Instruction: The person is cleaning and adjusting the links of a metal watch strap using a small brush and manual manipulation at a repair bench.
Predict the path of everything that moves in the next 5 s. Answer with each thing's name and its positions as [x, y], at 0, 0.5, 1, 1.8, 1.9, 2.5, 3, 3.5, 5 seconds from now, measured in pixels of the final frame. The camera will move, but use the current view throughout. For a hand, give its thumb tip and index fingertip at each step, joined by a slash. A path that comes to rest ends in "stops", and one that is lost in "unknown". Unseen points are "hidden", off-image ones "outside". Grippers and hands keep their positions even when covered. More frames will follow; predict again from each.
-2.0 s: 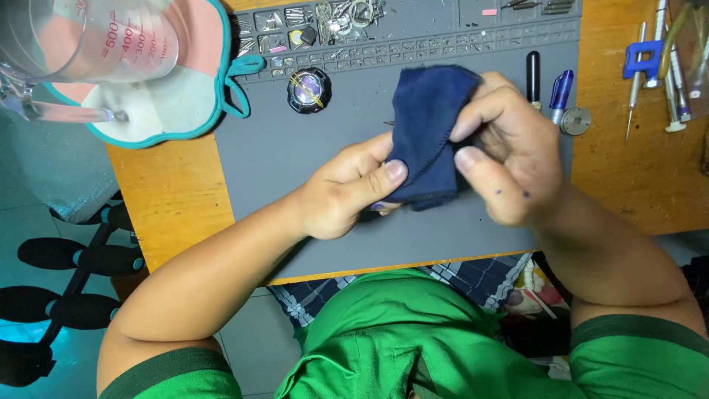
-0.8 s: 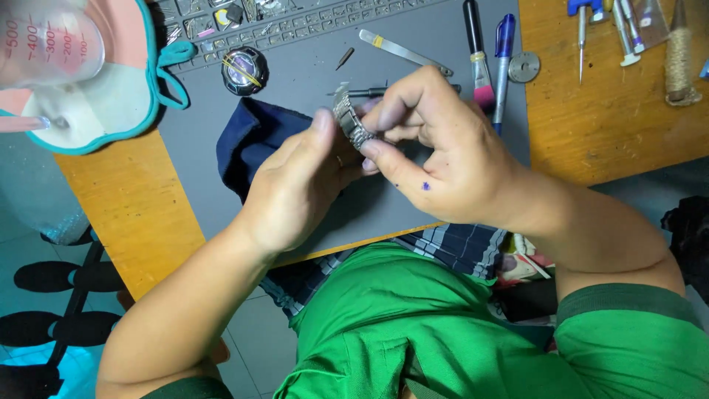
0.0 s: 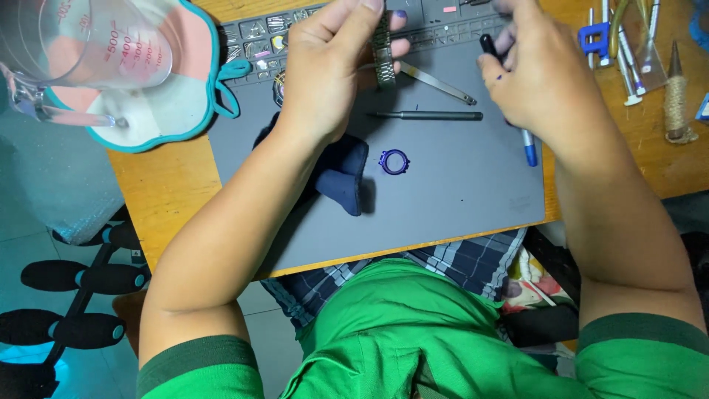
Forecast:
metal link watch strap: [383, 47] [374, 42] [374, 43] [373, 38] [382, 42] [375, 46] [380, 53] [373, 52] [369, 42]
pink-bristled brush with black handle: [491, 53] [399, 44] [407, 68] [447, 56] [439, 52] [423, 62] [411, 69] [417, 54] [421, 86]
left hand: [376, 4]/[392, 9] outside outside outside/[380, 1] outside/[382, 11] outside/[386, 9] outside/[390, 15] outside/[378, 14] outside/[386, 6]
right hand: [490, 52]/[498, 19] [395, 57]/[388, 29] [406, 71]/[402, 46] [430, 58]/[431, 33] [421, 59]/[424, 28] [419, 70]/[416, 40] [406, 69]/[403, 44] [415, 59]/[412, 37] [394, 92]/[405, 69]

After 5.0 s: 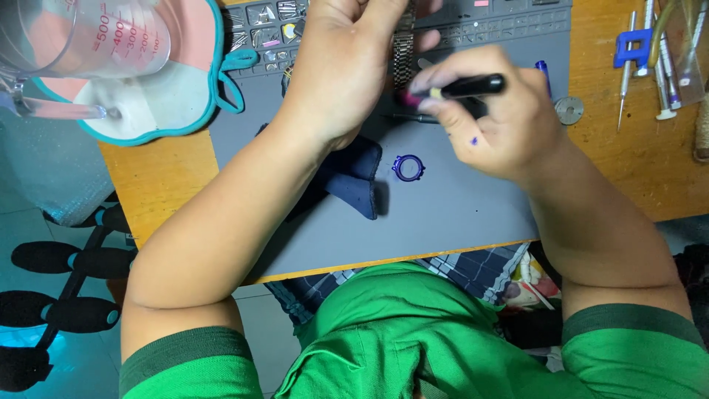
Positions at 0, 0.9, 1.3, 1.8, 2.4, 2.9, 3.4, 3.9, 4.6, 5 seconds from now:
metal link watch strap: [403, 47] [410, 49] [413, 58] [414, 57] [419, 66] [431, 75] [436, 76] [413, 57] [422, 80] [420, 73]
pink-bristled brush with black handle: [449, 91] [439, 103] [489, 82] [465, 97] [489, 96] [488, 87] [502, 67] [570, 47] [514, 69] [478, 83]
left hand: outside/[426, 6] outside/[435, 7] outside/[442, 20] outside/[441, 10] outside/[448, 36] [443, 9]/[461, 34] [445, 39]/[469, 50] outside/[458, 14] [440, 18]/[475, 21] [428, 14]/[466, 7]
right hand: [424, 102]/[440, 78] [422, 109]/[432, 89] [444, 83]/[464, 69] [433, 95]/[448, 82] [448, 94]/[468, 86] [450, 76]/[477, 59] [472, 60]/[498, 40] [533, 39]/[577, 29] [482, 69]/[508, 55] [450, 73]/[468, 64]

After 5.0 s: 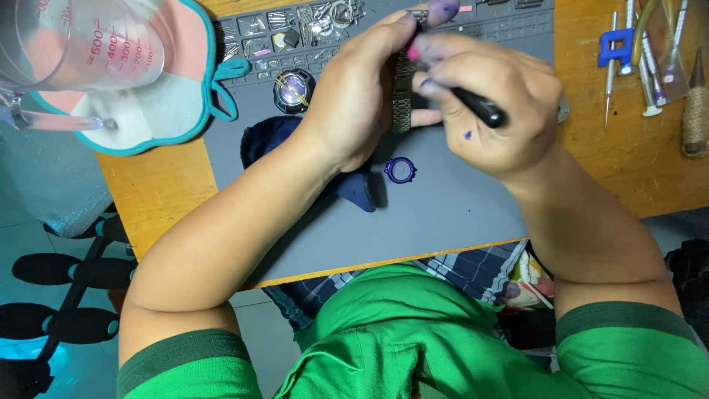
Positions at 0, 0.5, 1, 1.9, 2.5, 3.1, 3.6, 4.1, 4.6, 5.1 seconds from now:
metal link watch strap: [403, 80] [399, 74] [392, 61] [400, 69] [410, 62] [415, 69] [407, 66] [389, 68] [373, 59] [370, 54]
pink-bristled brush with black handle: [456, 89] [449, 78] [446, 92] [509, 58] [482, 94] [483, 99] [469, 100] [464, 93] [456, 112] [488, 88]
left hand: [407, 24]/[444, 17] [396, 4]/[415, 15] outside/[418, 4] [391, 3]/[428, 9] [404, 10]/[434, 41] [420, 25]/[467, 38] [403, 8]/[441, 29] [385, 5]/[413, 30] outside/[422, 25] [366, 1]/[367, 25]
right hand: [429, 80]/[445, 71] [421, 86]/[436, 69] [414, 97]/[430, 83] [479, 56]/[524, 44] [442, 93]/[474, 73] [446, 83]/[486, 66] [440, 94]/[465, 76] [433, 97]/[460, 77] [411, 119]/[435, 104] [453, 85]/[484, 67]

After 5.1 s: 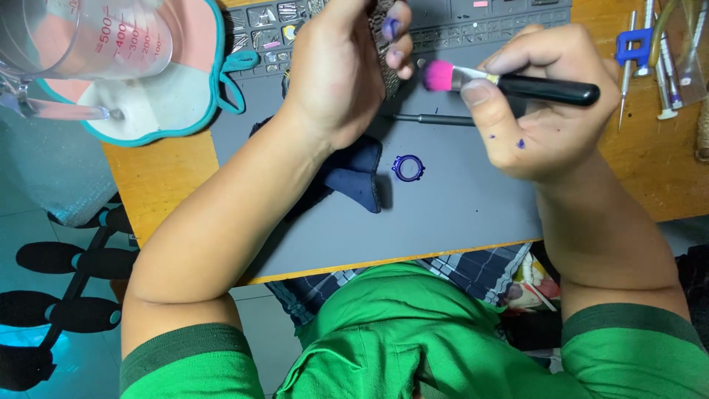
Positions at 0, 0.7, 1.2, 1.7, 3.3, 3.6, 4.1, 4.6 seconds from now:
metal link watch strap: [383, 47] [427, 67] [405, 57] [394, 85] [284, 135] stops
pink-bristled brush with black handle: [505, 84] [503, 73] [499, 85] [462, 112] [493, 64] [495, 58] [466, 87] [499, 70]
blue ring-shaped watch case: [408, 167] [408, 167] [408, 167] [408, 167] [412, 106] [406, 62] [401, 68] [408, 73]
left hand: outside/[383, 16] [421, 8]/[443, 9] outside/[433, 6] [359, 2]/[354, 25] [422, 112]/[400, 111] [393, 75]/[402, 61] [393, 82]/[384, 59] [402, 96]/[388, 48]
right hand: [469, 81]/[502, 63] [471, 71]/[494, 51] [449, 89]/[467, 75] [428, 110]/[446, 103] [488, 56]/[490, 80] [469, 62]/[469, 46] [441, 89]/[446, 71] [462, 72]/[464, 57]

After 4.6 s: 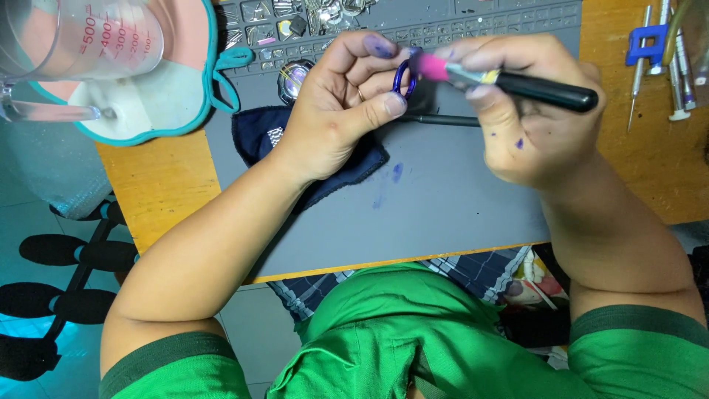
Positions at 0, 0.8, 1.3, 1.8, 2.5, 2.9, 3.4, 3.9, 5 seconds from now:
pink-bristled brush with black handle: [501, 81] [487, 98] [479, 91] [493, 90] [504, 93] [488, 70] [451, 113] [456, 113] [441, 128]
blue ring-shaped watch case: [405, 79] [406, 82] [404, 81] [406, 88] [412, 86] [407, 95] [400, 100] [407, 111] hidden
left hand: [399, 103]/[385, 53] [404, 108]/[385, 66] [400, 106]/[384, 67] [405, 116]/[388, 73] [410, 122]/[385, 71] [419, 120]/[395, 72] [415, 119]/[403, 61] [422, 120]/[413, 61] [416, 110]/[417, 61]
right hand: [461, 83]/[464, 65] [456, 102]/[450, 83] [449, 94]/[449, 79] [464, 95]/[459, 79] [476, 89]/[469, 80] [467, 63]/[464, 59] [424, 106]/[429, 95] [420, 116]/[423, 99] [415, 111]/[419, 98]

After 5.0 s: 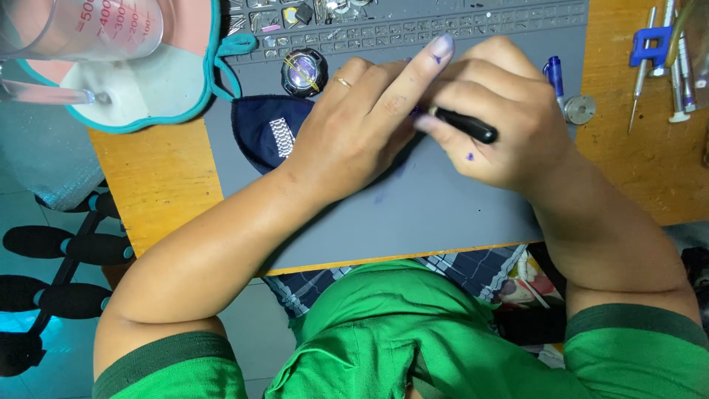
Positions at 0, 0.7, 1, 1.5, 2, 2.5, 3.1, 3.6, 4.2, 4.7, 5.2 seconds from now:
pink-bristled brush with black handle: [452, 119] [522, 61] [522, 66] [491, 93] [528, 77] [548, 90] [541, 89] [540, 62] [540, 53] [535, 75] [523, 75]
blue ring-shaped watch case: hidden [413, 70] [414, 68] [422, 75] [434, 84] [437, 88] [433, 86] [432, 82] [431, 75] [428, 85] [416, 68]
left hand: [425, 101]/[432, 48] [418, 98]/[406, 37] [407, 94]/[386, 27] [413, 99]/[396, 45] [421, 112]/[409, 67] [428, 119]/[412, 84] [423, 114]/[406, 74] [420, 114]/[401, 75] [421, 112]/[396, 61] [426, 117]/[428, 44] [413, 98]/[418, 35]
right hand: [426, 101]/[430, 88] [489, 54]/[484, 53] [485, 63]/[481, 57] [461, 84]/[461, 80] [487, 72]/[486, 68] [511, 76]/[504, 79] [498, 78]/[493, 70] [507, 51]/[502, 47] [514, 50]/[499, 45] [502, 70]/[495, 54] [482, 71]/[484, 59]

